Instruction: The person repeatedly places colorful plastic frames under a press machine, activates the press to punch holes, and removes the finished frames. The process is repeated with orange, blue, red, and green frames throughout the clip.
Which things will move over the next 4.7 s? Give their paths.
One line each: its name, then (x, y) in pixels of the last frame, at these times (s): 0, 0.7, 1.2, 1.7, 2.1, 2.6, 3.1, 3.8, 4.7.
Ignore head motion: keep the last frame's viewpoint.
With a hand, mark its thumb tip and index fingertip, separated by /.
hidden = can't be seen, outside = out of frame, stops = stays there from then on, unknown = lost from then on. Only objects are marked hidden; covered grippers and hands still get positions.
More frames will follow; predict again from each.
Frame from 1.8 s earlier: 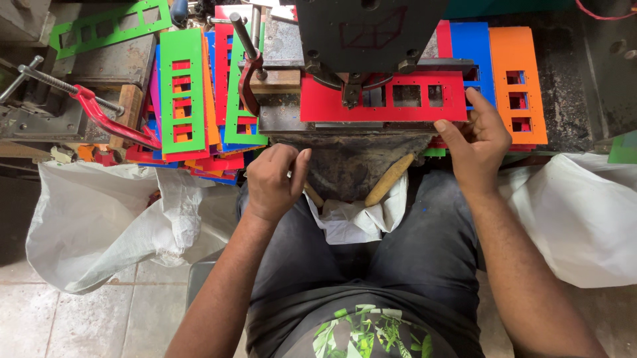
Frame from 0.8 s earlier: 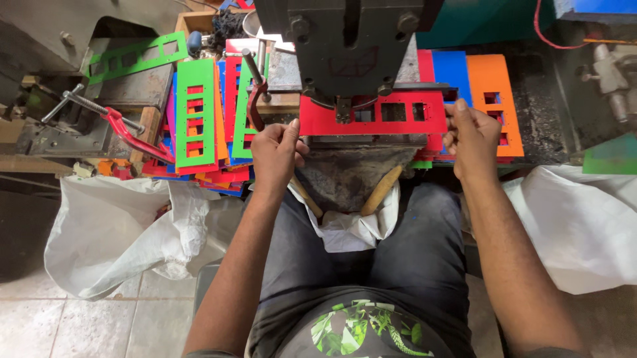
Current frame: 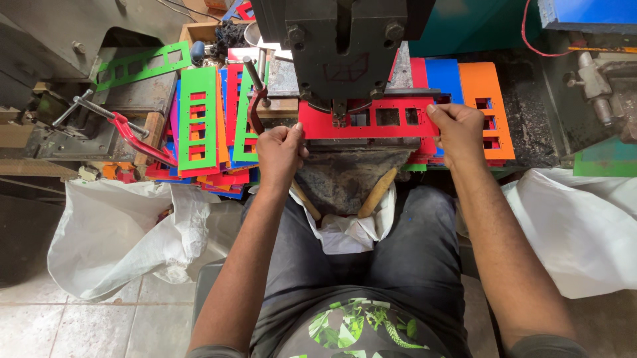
red plastic frame: (368, 117) (266, 217) (196, 121) stops
red plastic frame: (420, 75) (420, 75) (420, 75) (420, 75) (454, 82) (529, 133) (483, 122) (451, 100) (420, 97)
left hand: (299, 124)/(303, 143) (206, 153)/(211, 163) (191, 176)/(186, 175) (293, 205)/(287, 199) (316, 211)/(311, 207) (370, 191)/(373, 187) (365, 150)/(372, 156) (360, 174)/(353, 134) (355, 181)/(351, 137)
right hand: (429, 106)/(427, 110) (315, 255)/(323, 260) (224, 180)/(228, 188) (435, 147)/(450, 143) (454, 121)/(468, 122) (601, 133)/(592, 140) (485, 165)/(488, 139) (461, 142)/(480, 109) (465, 139)/(486, 112)

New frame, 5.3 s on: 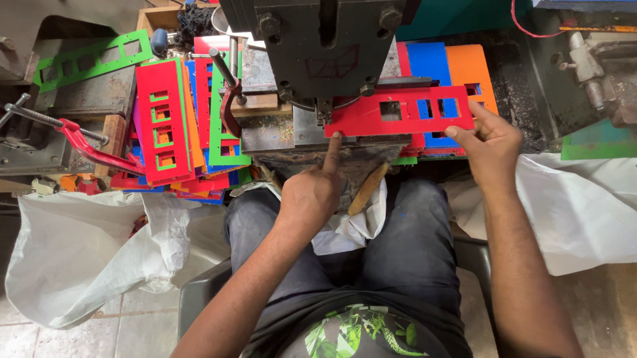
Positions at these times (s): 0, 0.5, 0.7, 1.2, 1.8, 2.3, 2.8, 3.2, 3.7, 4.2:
red plastic frame: (398, 111) (353, 114) stops
left hand: (339, 175)/(331, 132) (294, 174)/(288, 134) (295, 173)/(288, 133) (294, 170)/(287, 132) stops
right hand: (451, 129)/(470, 99) (404, 130)/(421, 101) stops

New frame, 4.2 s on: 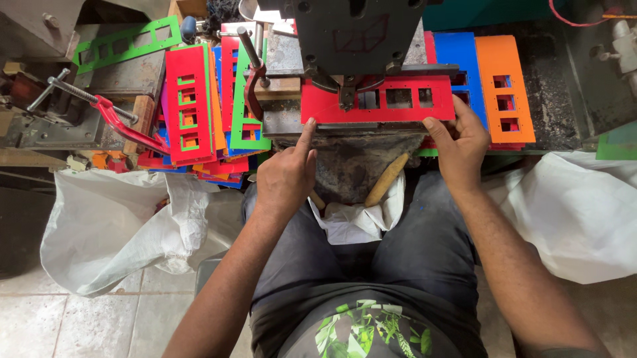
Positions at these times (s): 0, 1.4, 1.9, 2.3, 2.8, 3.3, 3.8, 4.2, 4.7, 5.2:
red plastic frame: (377, 99) (378, 101) (377, 103) (328, 198) (219, 94) stops
red plastic frame: (430, 48) (430, 48) (430, 48) (430, 48) (430, 48) (430, 48) (457, 81) (566, 43) (520, 121) (515, 88)
left hand: (313, 153)/(309, 117) (305, 110)/(308, 134) (305, 114)/(309, 135) (251, 170)/(255, 182) (184, 143)/(184, 141) (267, 169)/(267, 165) (313, 189)/(308, 184) (319, 189)/(317, 185) (381, 150)/(385, 161) (375, 123)/(386, 135)
right hand: (426, 117)/(444, 90) (454, 86)/(453, 87) (446, 90)/(452, 79) (391, 220)/(387, 217) (242, 152)/(240, 162) (463, 136)/(475, 133) (439, 121)/(455, 124) (629, 76)/(621, 82) (533, 103)/(528, 95) (509, 125)/(517, 103)

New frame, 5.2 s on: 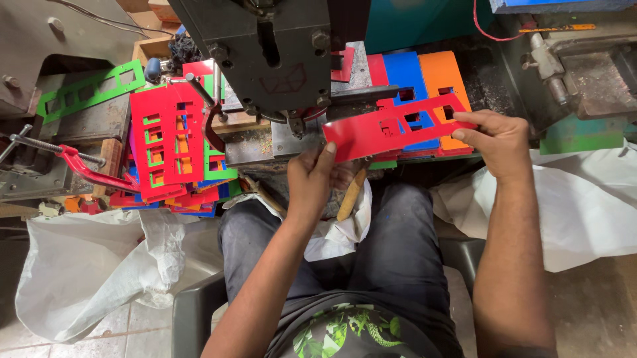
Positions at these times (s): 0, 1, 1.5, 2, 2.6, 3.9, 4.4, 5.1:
red plastic frame: (396, 127) (387, 116) (377, 118) (335, 122) (328, 122) stops
left hand: (331, 145)/(344, 154) (329, 179)/(323, 140) (319, 183)/(314, 140) (282, 184)/(274, 145) (271, 178)/(265, 145) stops
right hand: (455, 134)/(459, 114) (440, 130)/(456, 96) (432, 132)/(445, 102) (390, 136)/(406, 106) (378, 137)/(396, 107) stops

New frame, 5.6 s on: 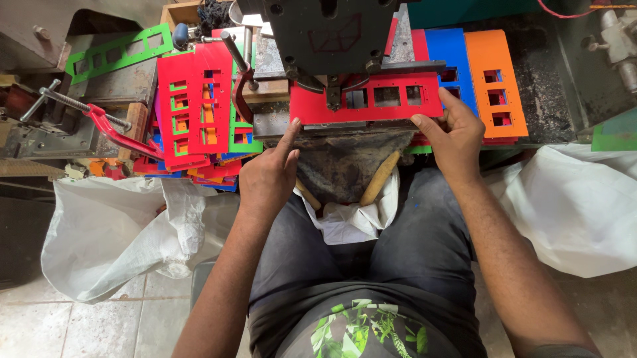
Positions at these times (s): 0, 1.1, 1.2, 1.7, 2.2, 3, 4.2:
red plastic frame: (366, 98) (366, 96) (365, 95) (367, 99) (367, 98) (258, 194) (160, 102)
left hand: (297, 156)/(295, 118) (287, 115)/(289, 125) (291, 110)/(293, 128) (294, 116)/(297, 133) (293, 116)/(296, 132) (181, 154)/(191, 159) (194, 142)/(182, 134)
right hand: (417, 115)/(434, 85) (441, 88)/(445, 76) (440, 83)/(444, 72) (442, 87)/(444, 78) (439, 85)/(440, 77) (317, 219)/(314, 221) (284, 245)/(276, 228)

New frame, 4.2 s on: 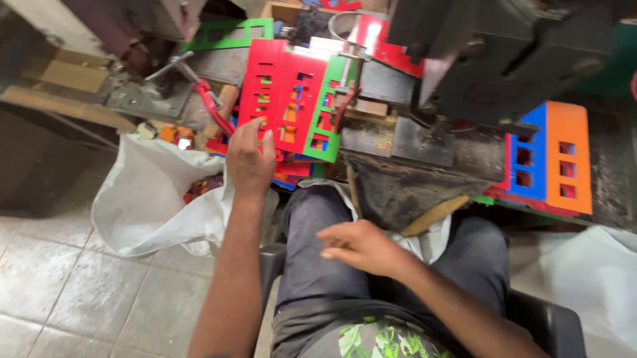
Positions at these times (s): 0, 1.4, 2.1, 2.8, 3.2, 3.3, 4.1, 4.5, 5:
blue plastic frame: (529, 152) (546, 131) (577, 193) (531, 154) (518, 153) (509, 151) (462, 142) stops
left hand: (269, 135)/(261, 124) (295, 147)/(286, 134) (466, 183)/(464, 183) (438, 180)/(434, 150) (419, 181)/(426, 151) (412, 181)/(418, 150) (369, 170)/(378, 141) stops
right hand: (327, 255)/(321, 237) (550, 157)/(569, 160) (633, 173)/(628, 173) (556, 183)/(569, 164) (541, 183)/(564, 156) (532, 182)/(555, 156) (492, 172)/(514, 151) stops

